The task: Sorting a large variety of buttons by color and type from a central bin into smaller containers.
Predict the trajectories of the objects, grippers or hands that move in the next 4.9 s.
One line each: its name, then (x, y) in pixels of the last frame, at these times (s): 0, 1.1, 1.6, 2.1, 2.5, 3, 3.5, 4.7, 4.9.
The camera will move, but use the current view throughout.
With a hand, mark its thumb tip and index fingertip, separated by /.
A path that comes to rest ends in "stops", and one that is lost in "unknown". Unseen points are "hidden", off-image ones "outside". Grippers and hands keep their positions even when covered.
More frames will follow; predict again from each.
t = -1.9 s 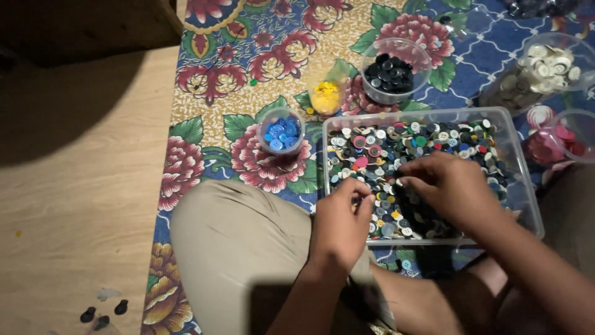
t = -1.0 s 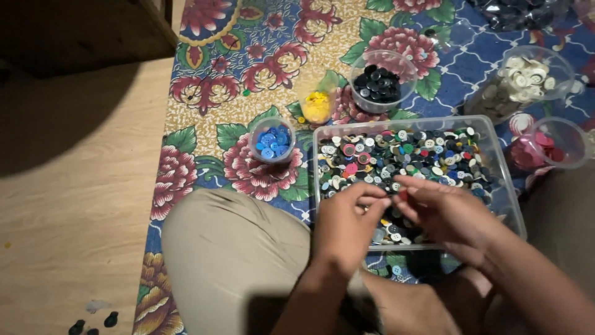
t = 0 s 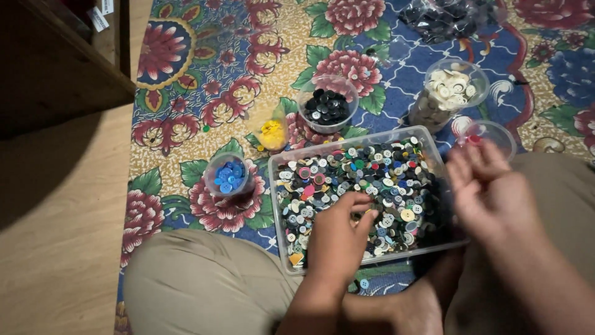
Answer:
left hand: (371, 216)/(367, 202) (345, 251)/(316, 218) (355, 224)/(323, 212) (334, 195)/(322, 175) (323, 234)/(324, 216) (329, 235)/(330, 222) (336, 247)/(339, 226) (322, 232)/(323, 217) (344, 246)/(345, 231)
right hand: (478, 166)/(485, 141) (393, 240)/(400, 236) (362, 215)/(367, 214) (410, 181)/(400, 172) (370, 234)/(359, 217) (358, 230)/(347, 222) (358, 209)/(346, 189) (396, 208)/(388, 197) (378, 233)/(371, 218)

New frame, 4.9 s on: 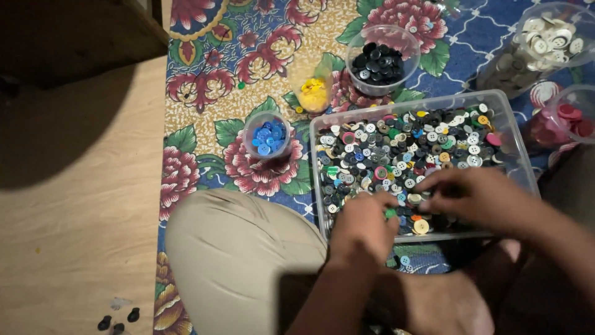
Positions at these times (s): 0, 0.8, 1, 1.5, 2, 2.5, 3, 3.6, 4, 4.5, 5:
cream button: hidden hidden (368, 193) (369, 206) (371, 206) (371, 208) (374, 210) (375, 209) (392, 205) (461, 192) hidden
left hand: (391, 223)/(393, 206) (362, 198)/(361, 200) (364, 198)/(364, 200) (362, 211)/(367, 205) (368, 211)/(372, 209) (369, 213)/(374, 210) (370, 215)/(373, 212) (374, 212)/(375, 209) (392, 208)/(390, 204) (447, 193)/(451, 166) (430, 176)/(420, 155)
right hand: (430, 211)/(422, 193) (417, 232)/(423, 219) (428, 229)/(434, 224) (464, 191)/(463, 171) (406, 205)/(407, 200) (405, 182)/(411, 174) (474, 176)/(480, 171) (459, 184)/(464, 166) (452, 193)/(442, 171) (473, 178)/(450, 172) outside

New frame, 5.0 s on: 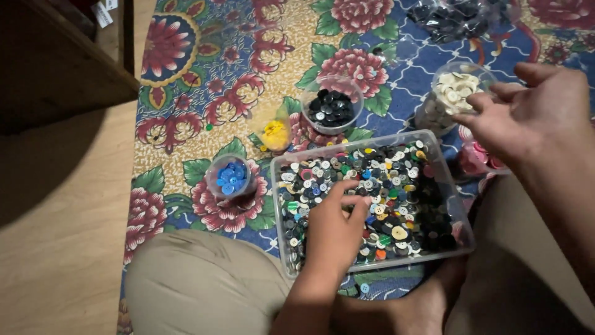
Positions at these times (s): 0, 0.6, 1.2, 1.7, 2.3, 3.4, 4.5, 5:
small white buttons: hidden hidden hidden hidden hidden hidden (380, 217) (371, 226)
left hand: (364, 205)/(357, 186) (286, 232)/(299, 235) (299, 249)/(299, 253) (315, 263)/(316, 264) (305, 259)/(304, 259) (315, 245)/(321, 239) (311, 264)/(316, 258) (304, 233)/(303, 228)
right hand: (519, 71)/(491, 85) (380, 226)/(352, 220) (383, 240)/(360, 236) (341, 247)/(339, 242) (338, 255)/(338, 247) (367, 236)/(366, 234) (386, 223)/(378, 211) (374, 227)/(368, 229)

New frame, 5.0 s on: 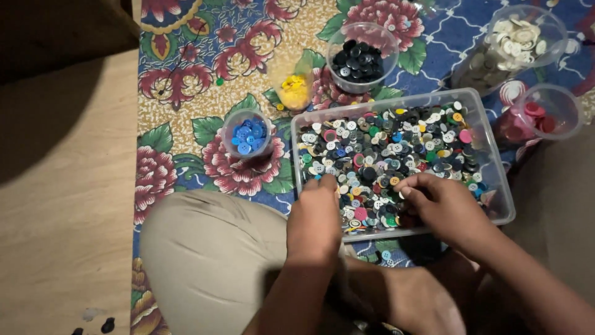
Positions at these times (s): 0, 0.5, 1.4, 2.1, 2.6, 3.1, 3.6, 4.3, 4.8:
small white buttons: (403, 193) (403, 191) (446, 159) hidden hidden hidden hidden hidden hidden
left hand: (333, 197)/(331, 192) (340, 193)/(339, 191) (397, 201)/(381, 181) (354, 194)/(349, 171) (366, 212)/(350, 169) (355, 207)/(356, 180) (345, 208)/(343, 175) (337, 219)/(345, 186) (342, 218)/(342, 188)
right hand: (407, 194)/(399, 195) (404, 193)/(395, 191) (462, 149)/(447, 146) (452, 155)/(437, 129) (373, 220)/(350, 190) (378, 170)/(373, 137) (392, 199)/(365, 191) (415, 193)/(388, 177) (390, 190)/(357, 173)

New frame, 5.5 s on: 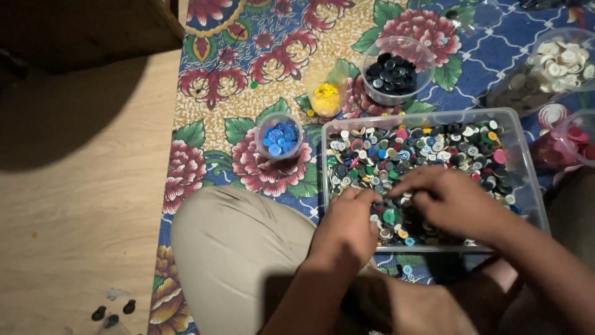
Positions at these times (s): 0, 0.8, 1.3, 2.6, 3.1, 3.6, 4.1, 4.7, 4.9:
left hand: (366, 227)/(377, 202) (386, 217)/(386, 187) (360, 202)/(366, 185) (374, 215)/(379, 189) (373, 223)/(376, 200) (370, 225)/(370, 197) (368, 225)/(369, 198) (371, 227)/(383, 210) (371, 219)/(381, 196)
right hand: (427, 202)/(395, 197) (475, 181)/(451, 162) (457, 205)/(445, 186) (435, 233)/(427, 222) (396, 190)/(396, 171) (410, 189)/(411, 178) (413, 190)/(415, 190) (466, 181)/(462, 175) (467, 172)/(462, 159)

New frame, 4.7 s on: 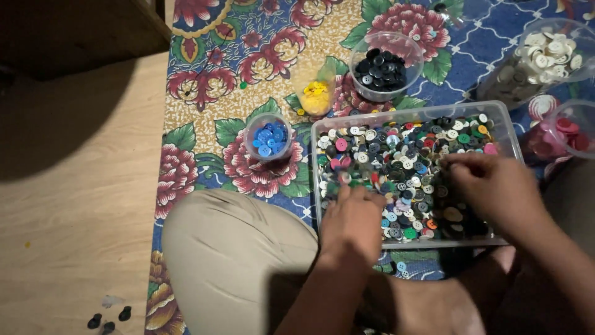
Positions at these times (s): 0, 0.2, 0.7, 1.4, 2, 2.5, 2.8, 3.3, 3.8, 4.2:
black button: hidden hidden hidden hidden hidden (416, 166) (412, 71) hidden hidden hidden
left hand: (363, 222)/(375, 205) (363, 215)/(373, 191) (374, 202)/(376, 176) (401, 181)/(405, 165) (409, 168)/(411, 168) (398, 165)/(396, 166) (388, 69)/(381, 61) (378, 201)/(378, 182) (373, 235)/(380, 206) (379, 237)/(379, 205)
right hand: (456, 174)/(452, 168) (457, 164)/(452, 152) (452, 185)/(444, 175) (473, 166)/(467, 157) (472, 171)/(463, 159) (426, 169)/(421, 163) (414, 76)/(417, 68) (391, 201)/(388, 183) (393, 208)/(394, 193) (393, 209)/(398, 194)

